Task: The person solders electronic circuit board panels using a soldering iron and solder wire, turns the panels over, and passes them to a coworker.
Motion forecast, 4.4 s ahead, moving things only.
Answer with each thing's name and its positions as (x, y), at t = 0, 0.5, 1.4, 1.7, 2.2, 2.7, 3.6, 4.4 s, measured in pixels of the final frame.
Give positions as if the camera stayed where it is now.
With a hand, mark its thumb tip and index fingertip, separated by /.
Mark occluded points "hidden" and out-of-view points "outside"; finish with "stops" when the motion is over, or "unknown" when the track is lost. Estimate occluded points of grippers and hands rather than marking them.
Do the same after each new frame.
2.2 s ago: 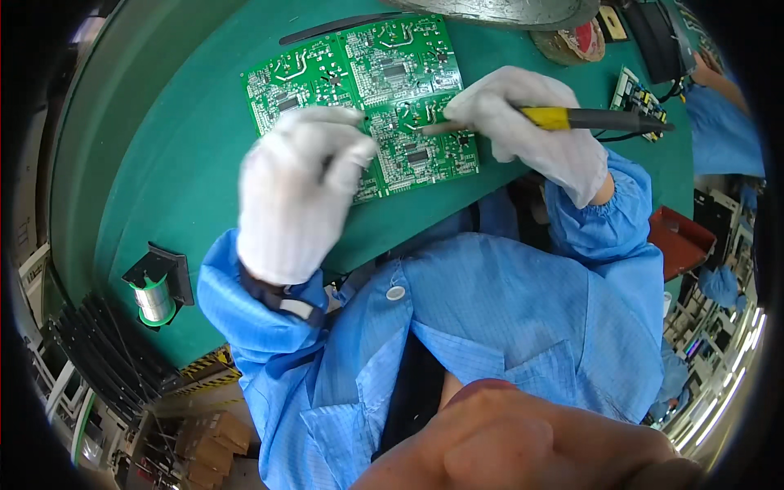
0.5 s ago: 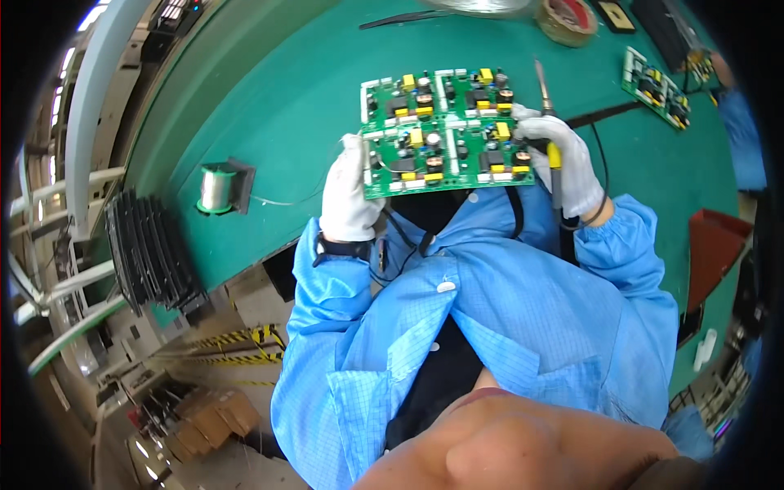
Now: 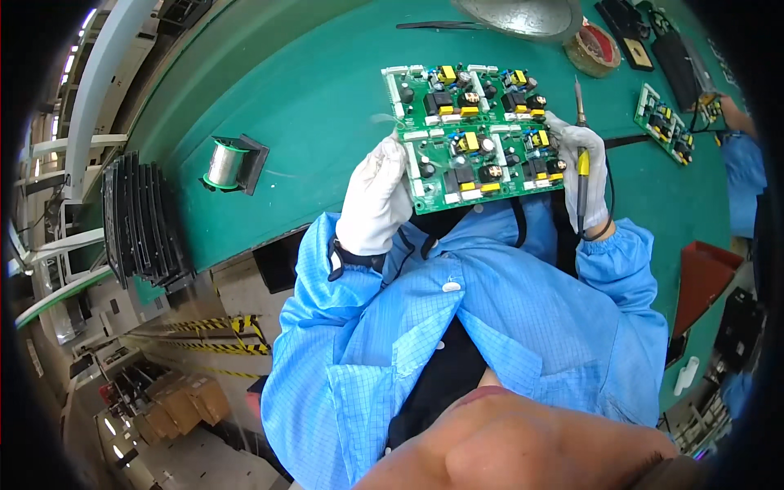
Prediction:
green four-board circuit panel: (472, 132) (508, 128) (493, 129) (491, 129) (490, 131) (494, 137) (448, 109) (454, 113)
soldering iron with yellow grip: (583, 159) (624, 162) (618, 183) (616, 183) (617, 187) (607, 173) (644, 194) (684, 162)
small green circuit board: (654, 114) (654, 114) (654, 114) (654, 114) (654, 114) (654, 114) (654, 114) (633, 104)
solder wire strand: (374, 121) (336, 124) (335, 169) (336, 168) hidden hidden hidden hidden
left hand: (391, 141)/(425, 130) (439, 148)/(414, 135) (426, 165)/(391, 104) (424, 166)/(392, 106) (424, 167)/(391, 109) (405, 151)/(393, 117) (375, 111)/(365, 92) (382, 113)/(371, 95)
right hand: (560, 145)/(567, 133) (588, 149)/(613, 127) (582, 158)/(609, 156) (577, 158)/(606, 158) (574, 155)/(599, 151) (572, 149)/(593, 145) (623, 169)/(639, 163) (680, 142)/(696, 152)

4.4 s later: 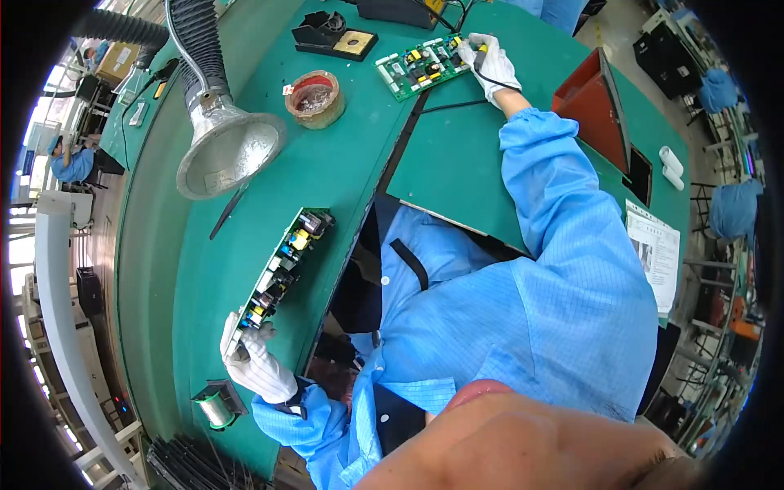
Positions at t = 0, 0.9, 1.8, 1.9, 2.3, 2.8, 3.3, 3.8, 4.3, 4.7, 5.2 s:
green four-board circuit panel: (281, 276) (288, 261) (268, 249) stops
soldering iron with yellow grip: (479, 56) (516, 49) (522, 57) (517, 60) (501, 73) (462, 107) (427, 122) (449, 125) (443, 146) (423, 118) (442, 75)
small green circuit board: (402, 73) (405, 69) (386, 107) (383, 113) (364, 151) (345, 208) (335, 202) (340, 243) (352, 251) (332, 222) (324, 181)
small green circuit board: (447, 56) (462, 44) (448, 60) (442, 64) (419, 85) (382, 135) (370, 134) (396, 171) (380, 185) (382, 160) (386, 110)
solder wire strand: hidden hidden (195, 319) (192, 320) (247, 377) stops
left hand: (243, 332)/(235, 313) (245, 325)/(232, 310) (208, 283)/(219, 292) (211, 283)/(221, 298) (313, 307)/(291, 264) (372, 239)/(351, 207) (363, 225)/(346, 201) (346, 257)/(312, 256) (345, 280)/(338, 273) (349, 239)/(314, 220) (346, 193)/(321, 178)
right hand: (459, 49)/(477, 36) (478, 41)/(500, 23) (481, 48)/(497, 27) (478, 49)/(493, 28) (454, 71)/(468, 45) (420, 112)/(424, 81) (379, 147)/(392, 97) (412, 161)/(416, 104) (408, 169)/(417, 142) (386, 165)/(383, 97) (389, 103)/(401, 53)

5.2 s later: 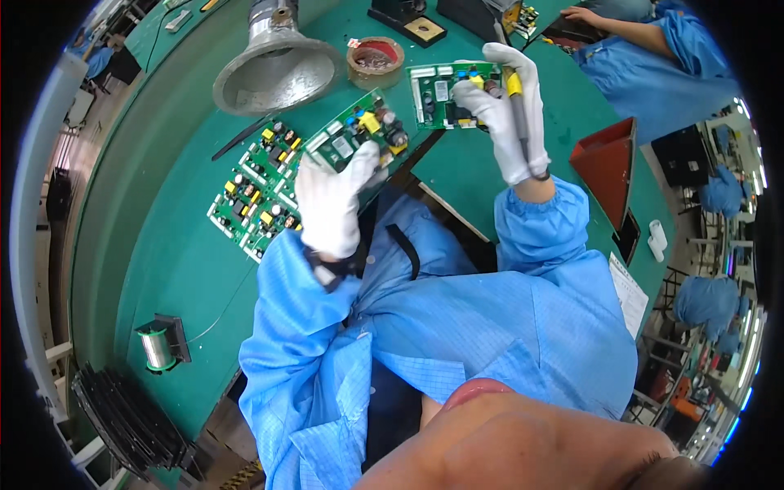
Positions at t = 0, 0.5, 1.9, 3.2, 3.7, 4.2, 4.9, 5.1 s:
soldering iron with yellow grip: (514, 86) (507, 103) (473, 102) (559, 106) (565, 86) (553, 89) (541, 97) (533, 103)
small green circuit board: (359, 138) (414, 176) (404, 148) (528, 95) (525, 87) (529, 87) (521, 88) (519, 87)
small green circuit board: (453, 94) (441, 117) hidden hidden hidden hidden hidden hidden
left hand: (389, 154)/(364, 133) (413, 209)/(413, 178) (427, 199)/(424, 158) (397, 188)/(406, 180) (377, 213)/(386, 201) (244, 255)/(246, 232) (237, 265)/(236, 249) (240, 264)/(238, 250)
right hand: (459, 90)/(486, 53) (485, 85)/(454, 78) (439, 108)/(432, 90) (554, 100)/(552, 86) (541, 84)/(552, 68) (552, 88)/(549, 71) (518, 99)/(529, 84) (516, 100)/(527, 89)

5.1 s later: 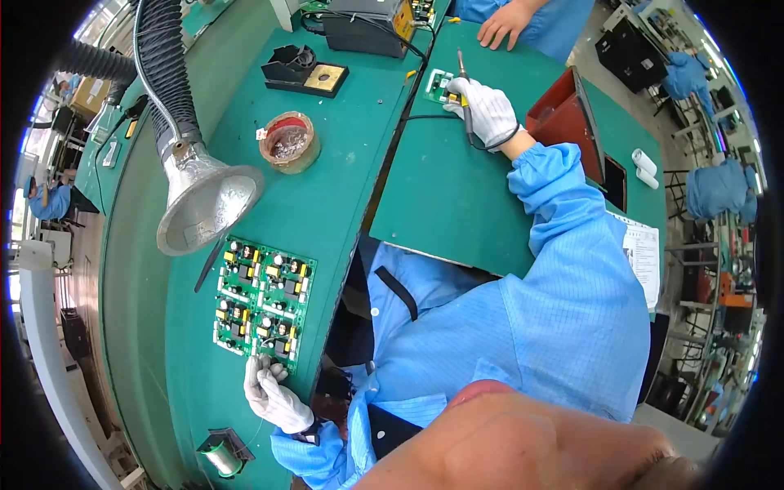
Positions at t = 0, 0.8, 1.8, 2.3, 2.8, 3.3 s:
green four-board circuit panel: (263, 301) (263, 301) (263, 301) (263, 301) (265, 311) (290, 315)
soldering iron with yellow grip: (466, 99) (467, 67) (345, 166) (356, 233) (336, 264) (388, 253)
small green circuit board: (446, 89) (430, 62) (442, 67) stops
solder wire strand: (257, 431) (248, 429) (222, 363) (212, 399) stops
left hand: (259, 371)/(253, 357) (263, 371)/(255, 358) (227, 384)/(224, 379) (229, 377)/(211, 371) (252, 363)/(235, 351) (266, 376)/(255, 360)
right hand: (448, 104)/(454, 88) (442, 63)/(440, 57) (321, 177)/(300, 163) (338, 244)/(310, 239) (315, 279)/(301, 271) (364, 266)/(349, 253)

